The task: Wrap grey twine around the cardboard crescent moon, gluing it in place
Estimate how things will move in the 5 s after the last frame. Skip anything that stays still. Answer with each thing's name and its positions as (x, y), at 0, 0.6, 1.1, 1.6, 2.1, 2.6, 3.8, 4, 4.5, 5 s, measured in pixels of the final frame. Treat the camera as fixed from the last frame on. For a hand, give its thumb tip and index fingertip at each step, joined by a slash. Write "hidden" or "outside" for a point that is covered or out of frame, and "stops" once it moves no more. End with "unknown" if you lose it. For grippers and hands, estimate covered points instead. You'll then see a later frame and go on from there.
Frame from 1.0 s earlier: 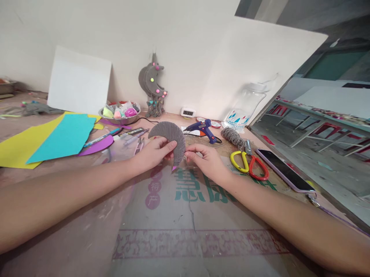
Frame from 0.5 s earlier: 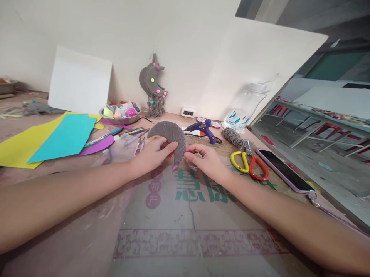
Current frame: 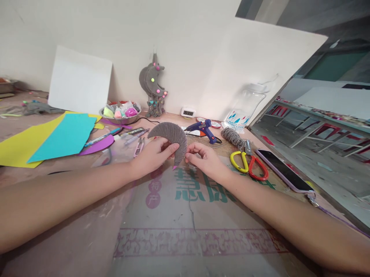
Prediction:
grey twine-wrapped crescent moon: (175, 135) (174, 135) (168, 131) (171, 141) (173, 151) (174, 134) stops
small pink thread snips: (140, 144) (140, 144) (140, 144) (132, 124) (117, 88) (194, 152) (189, 155) stops
right hand: (185, 155)/(186, 155) (187, 154)/(188, 154) (167, 147)/(160, 151) unknown

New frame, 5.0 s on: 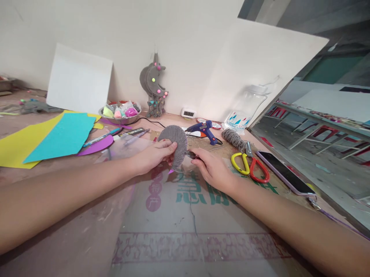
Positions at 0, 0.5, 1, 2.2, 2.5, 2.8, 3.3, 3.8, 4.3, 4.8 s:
left hand: (180, 144)/(174, 154) (180, 143)/(174, 153) (178, 142)/(173, 152) (176, 141)/(167, 151) stops

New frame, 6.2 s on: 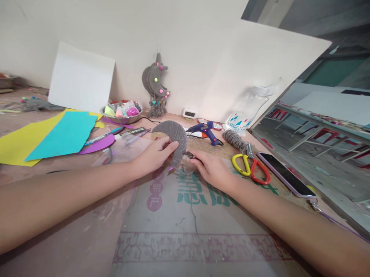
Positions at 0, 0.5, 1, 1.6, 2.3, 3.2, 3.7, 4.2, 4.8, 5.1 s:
small pink thread snips: (190, 155) (189, 156) (190, 156) (191, 154) (192, 155) (188, 159) (187, 161) (188, 159) (186, 162) (186, 162)
right hand: (193, 159)/(186, 152) (192, 160)/(186, 154) (193, 161)/(186, 154) (193, 159)/(188, 154) (194, 160)/(188, 155) (189, 164)/(186, 158) (189, 164)/(185, 160) (190, 162)/(187, 159) (188, 166)/(184, 161) (188, 166)/(184, 161)

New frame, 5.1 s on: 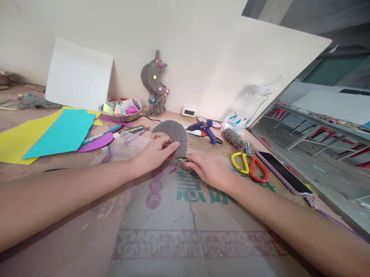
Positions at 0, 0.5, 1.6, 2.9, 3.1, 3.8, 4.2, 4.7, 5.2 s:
small pink thread snips: (186, 160) (191, 154) (190, 155) (193, 152) (192, 152) (192, 152) (191, 152) stops
right hand: (187, 164)/(184, 159) (191, 158)/(190, 150) (190, 158)/(192, 154) (193, 155)/(196, 150) (193, 155)/(195, 151) (193, 155)/(195, 151) (192, 156)/(194, 152) stops

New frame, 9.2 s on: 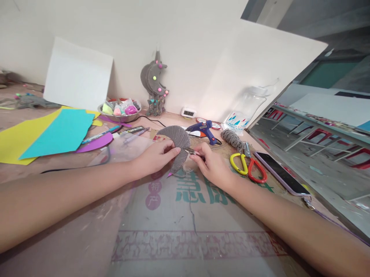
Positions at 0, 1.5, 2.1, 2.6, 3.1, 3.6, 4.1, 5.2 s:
grey twine-wrapped crescent moon: (180, 138) (174, 132) (176, 131) (180, 141) (183, 134) (159, 116) (165, 122) (167, 127)
small pink thread snips: (193, 152) (204, 141) (192, 153) (191, 153) (190, 152) stops
blue hot glue gun: (205, 129) (205, 129) (205, 129) (205, 129) (205, 129) (205, 129) (205, 129) (217, 127)
left hand: (182, 148)/(171, 158) (177, 140)/(168, 151) (178, 140)/(172, 151) (183, 148)/(180, 152) (179, 157)/(181, 157) (166, 123)/(164, 134) (170, 131)/(166, 142) (174, 134)/(171, 141)
right hand: (192, 155)/(195, 153) (203, 145)/(200, 141) (197, 150)/(192, 146) (189, 156)/(183, 158) (189, 156)/(190, 159) (189, 163)/(180, 170) (170, 190)/(152, 179) (212, 132)/(216, 132)

